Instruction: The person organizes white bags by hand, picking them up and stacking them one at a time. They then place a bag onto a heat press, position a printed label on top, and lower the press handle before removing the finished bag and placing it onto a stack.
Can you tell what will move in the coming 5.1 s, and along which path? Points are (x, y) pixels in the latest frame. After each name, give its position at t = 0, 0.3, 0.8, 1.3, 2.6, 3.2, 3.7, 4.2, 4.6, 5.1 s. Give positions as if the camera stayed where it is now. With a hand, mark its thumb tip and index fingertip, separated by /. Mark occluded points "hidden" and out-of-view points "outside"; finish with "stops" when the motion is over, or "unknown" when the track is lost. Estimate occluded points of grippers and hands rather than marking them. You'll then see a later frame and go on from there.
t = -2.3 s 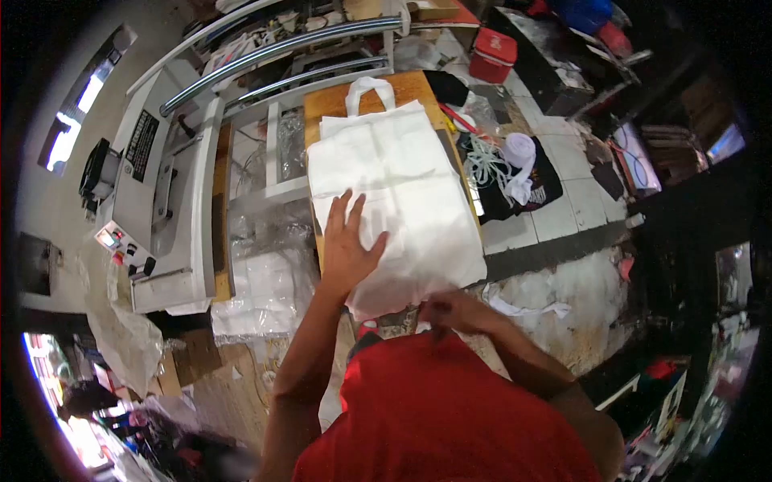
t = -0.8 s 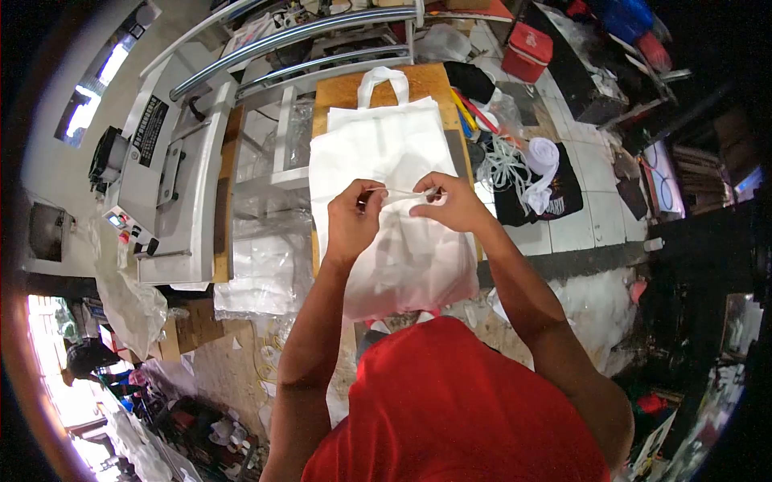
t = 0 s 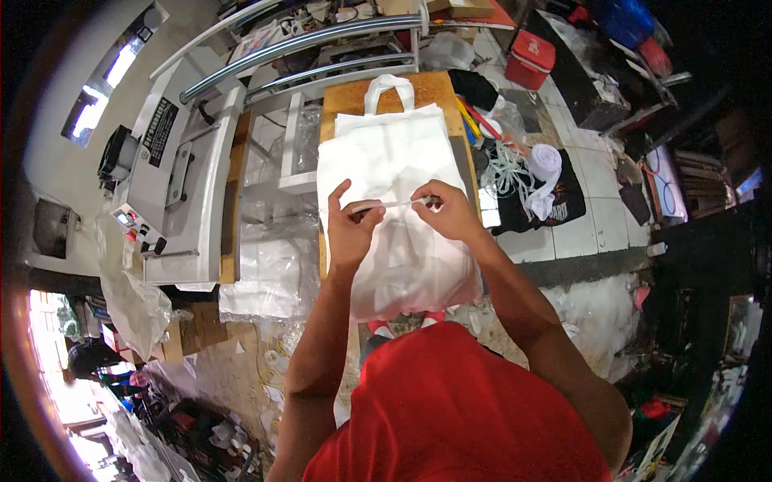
white tie strip: (399, 204) (389, 209) (417, 199) (482, 204) outside (594, 116) (576, 231) (541, 214) (531, 210) hidden
left hand: (379, 205)/(349, 180) (357, 208)/(342, 194) (301, 211)/(286, 192) (311, 208)/(294, 197) unknown
right hand: (414, 204)/(414, 195) (416, 207)/(417, 201) (429, 200)/(431, 194) (493, 157)/(508, 140) (510, 48)/(496, 65) (694, 50)/(677, 37) (521, 241)/(536, 200) (524, 344)/(527, 342) (525, 185)/(536, 184) (502, 196)/(505, 190)

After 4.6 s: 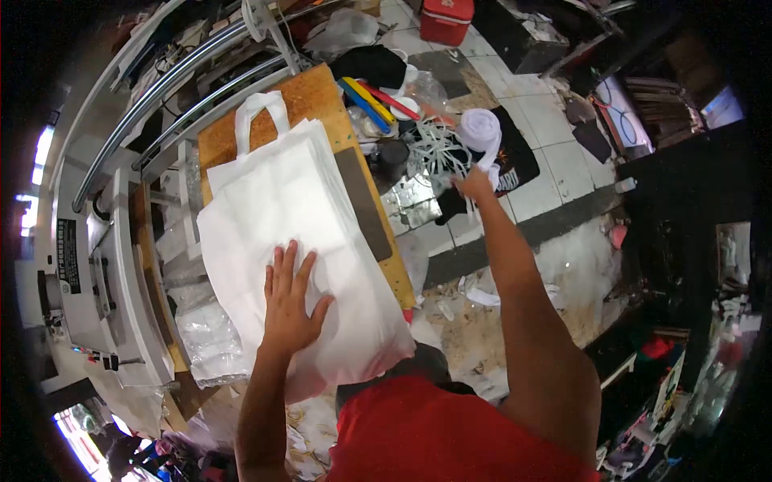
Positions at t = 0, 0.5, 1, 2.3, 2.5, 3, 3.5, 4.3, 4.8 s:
stack of white bags: (304, 265) (304, 265) (304, 265) (291, 289) (288, 292) (279, 277) (237, 320) (282, 286) (259, 338)
right hand: (457, 172)/(471, 165) (415, 222)/(418, 209) (268, 176)/(276, 146) (302, 170)/(341, 156) (294, 182)/(330, 152) (285, 236)/(296, 173) (281, 373)/(239, 318) (326, 281)/(311, 236) (344, 341)/(326, 344)

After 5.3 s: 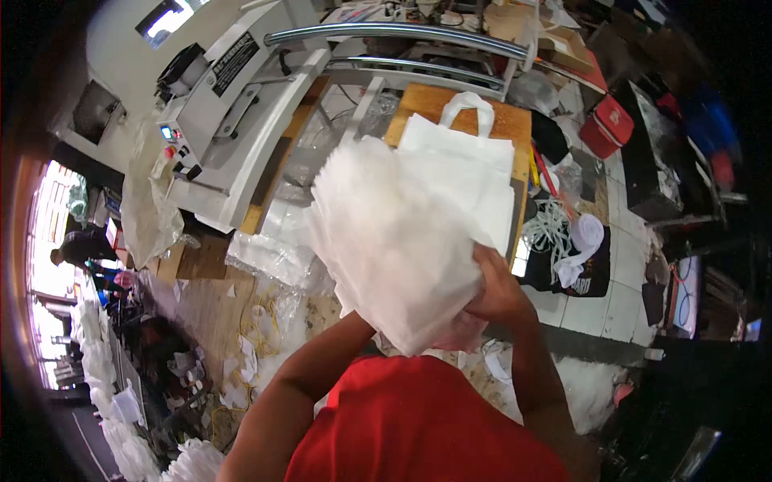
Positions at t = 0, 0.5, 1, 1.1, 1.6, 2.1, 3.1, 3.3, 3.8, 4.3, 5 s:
stack of white bags: (396, 247) (431, 245) (180, 327) (188, 331) (234, 373) (236, 379) stops
white tote bag: hidden hidden (435, 250) (435, 250) (435, 250) (435, 250) (435, 250) (437, 247) (437, 247) (431, 245) (550, 151)
left hand: (440, 298)/(431, 257) (441, 289)/(426, 233) (209, 395)/(203, 338) (198, 396)/(197, 354) (200, 390)/(213, 372) (210, 394)/(218, 376) (216, 397)/(226, 381) (216, 395)/(223, 378) (217, 399)/(225, 383) (218, 397)/(225, 380) (214, 391)/(222, 374)
right hand: (463, 299)/(471, 241) (491, 206)/(494, 195) (190, 423)/(165, 380) (187, 429)/(167, 391) (272, 355)/(296, 328) (374, 330)/(379, 294) (374, 299)/(374, 298) (352, 315)/(363, 304) (353, 306)/(369, 300) (368, 286)/(367, 278) (619, 137)/(607, 71)

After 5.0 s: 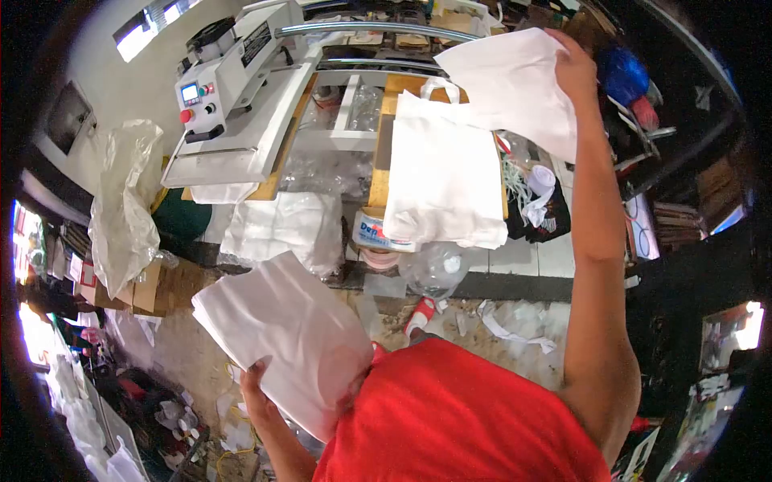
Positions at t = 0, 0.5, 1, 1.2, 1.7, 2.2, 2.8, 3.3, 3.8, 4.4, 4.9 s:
stack of white bags: (283, 340) (284, 333) (282, 323) (274, 340) (282, 316) (303, 318) (248, 300) (265, 382) (317, 383) (318, 392) (319, 385)
white tote bag: (516, 87) (497, 153) (438, 85) (317, 201) (287, 299) (311, 306) (249, 298) hidden hidden hidden hidden
left hand: (258, 362)/(260, 344) (256, 354)/(260, 336) (254, 341)/(257, 319) (256, 335)/(263, 311) (226, 339)/(237, 306) (262, 347)/(264, 330) (229, 328)/(240, 315) (263, 394)/(246, 379) (321, 416)/(315, 410) (327, 424)/(319, 415) (328, 419)/(317, 407)
right hand: (556, 48)/(547, 26) (491, 129)/(486, 115) (546, 68)/(546, 50) (428, 199)/(426, 179) (385, 277)/(381, 257) (350, 287)/(349, 260) (371, 356)/(361, 343) (454, 224)/(459, 212) (481, 160)/(497, 172) (477, 157)/(482, 163) (484, 142)/(477, 150)

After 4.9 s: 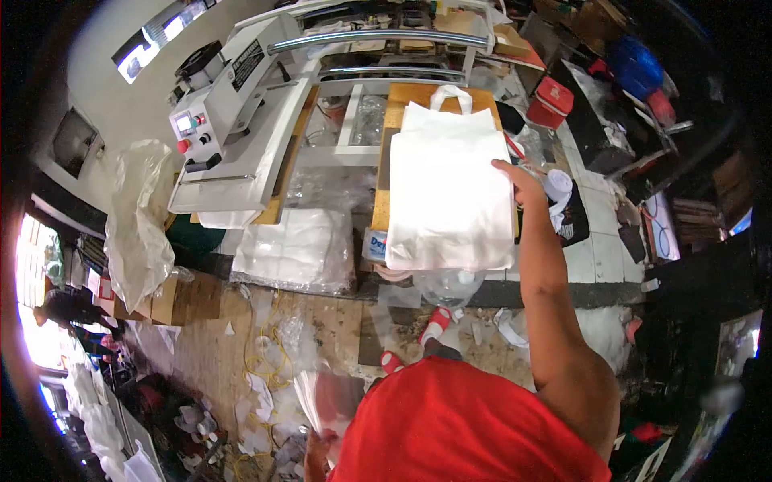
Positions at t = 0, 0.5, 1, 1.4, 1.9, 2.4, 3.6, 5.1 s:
stack of white bags: (328, 401) (332, 403) (344, 408) (361, 398) (366, 403) (357, 400) (312, 397) (346, 333)
white tote bag: (450, 199) (449, 197) (445, 198) (446, 205) (444, 204) (445, 182) (126, 338) (342, 315)
left hand: (336, 434)/(326, 421) (341, 435)/(330, 425) (356, 438)/(342, 425) (374, 430)/(360, 418) (387, 431)/(372, 421) (374, 427)/(360, 418) (243, 366)/(250, 345) (265, 338)/(282, 319)
right hand: (491, 158)/(484, 165) (486, 167)/(489, 170) (433, 150)/(439, 125) (444, 140)/(442, 123) (448, 145)/(448, 134) (451, 125)/(441, 118) (266, 450)/(209, 453) (410, 235)/(390, 236)

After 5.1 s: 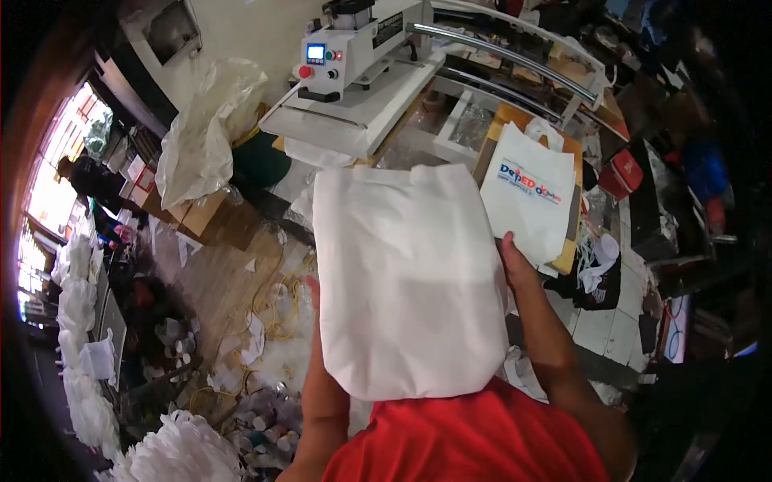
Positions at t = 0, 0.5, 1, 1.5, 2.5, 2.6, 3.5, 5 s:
stack of white bags: (410, 295) (405, 313) (322, 242) (338, 229) (354, 216) (357, 218) (363, 202) (363, 202)
white tote bag: (408, 280) (400, 319) (325, 258) (345, 243) (357, 230) (360, 232) (358, 223) (568, 31)
left hand: (327, 272)/(347, 262) (351, 327)/(362, 330) (312, 310)/(313, 299) (321, 266)/(326, 263) (328, 204)/(322, 203) (331, 206)/(321, 206) (328, 223)/(319, 221) outside
right hand: (502, 229)/(478, 226) (423, 278)/(419, 291) (344, 228)/(332, 212) (370, 220)/(378, 221) (391, 200)/(403, 205) (391, 206)/(406, 210) (379, 226)/(406, 223) (679, 83)/(689, 69)

